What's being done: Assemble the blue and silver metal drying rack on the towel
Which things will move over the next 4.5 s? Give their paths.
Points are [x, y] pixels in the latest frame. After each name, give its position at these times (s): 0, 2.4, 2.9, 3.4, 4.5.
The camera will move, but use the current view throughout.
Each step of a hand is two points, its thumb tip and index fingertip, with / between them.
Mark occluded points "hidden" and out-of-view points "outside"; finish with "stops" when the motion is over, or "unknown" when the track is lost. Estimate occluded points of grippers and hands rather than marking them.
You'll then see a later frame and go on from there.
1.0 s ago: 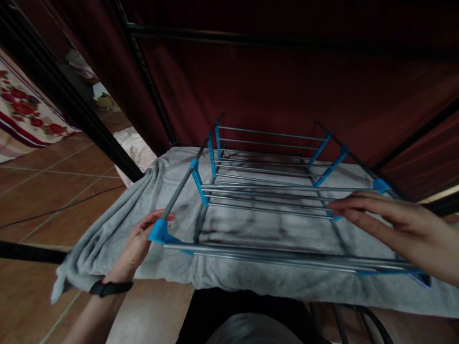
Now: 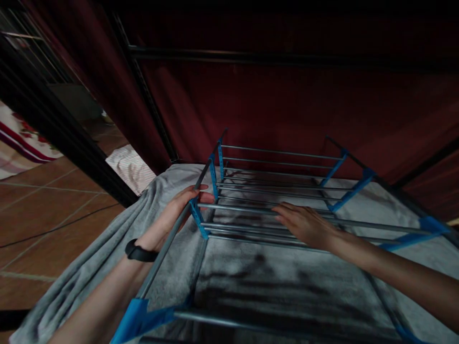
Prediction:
blue and silver metal drying rack: [281, 227] [276, 225] [275, 226] [271, 226] [285, 228]

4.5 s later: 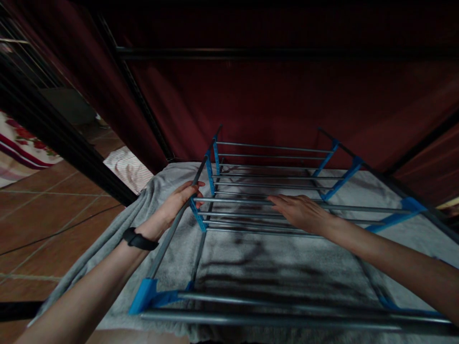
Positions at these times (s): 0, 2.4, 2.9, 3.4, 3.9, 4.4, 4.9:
blue and silver metal drying rack: [278, 218] [274, 213] [276, 206] [276, 206] [270, 190] stops
right hand: [275, 210]/[267, 204] [391, 198]/[378, 199] [388, 172]/[381, 172] [339, 144]/[342, 145] [329, 147]/[332, 146] [327, 152]/[326, 147] [327, 153]/[327, 151]

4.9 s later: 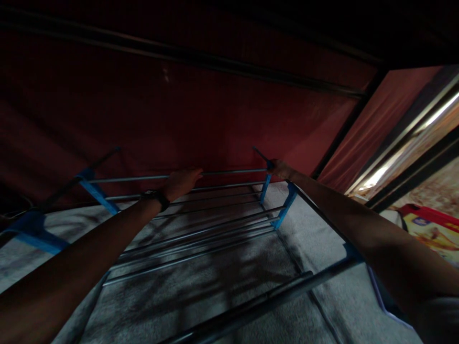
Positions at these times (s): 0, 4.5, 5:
left hand: [202, 177]/[203, 174] [120, 218]/[122, 215] [122, 219]/[122, 217]
right hand: [268, 174]/[268, 171] [161, 223]/[158, 227] [161, 215]/[163, 225]

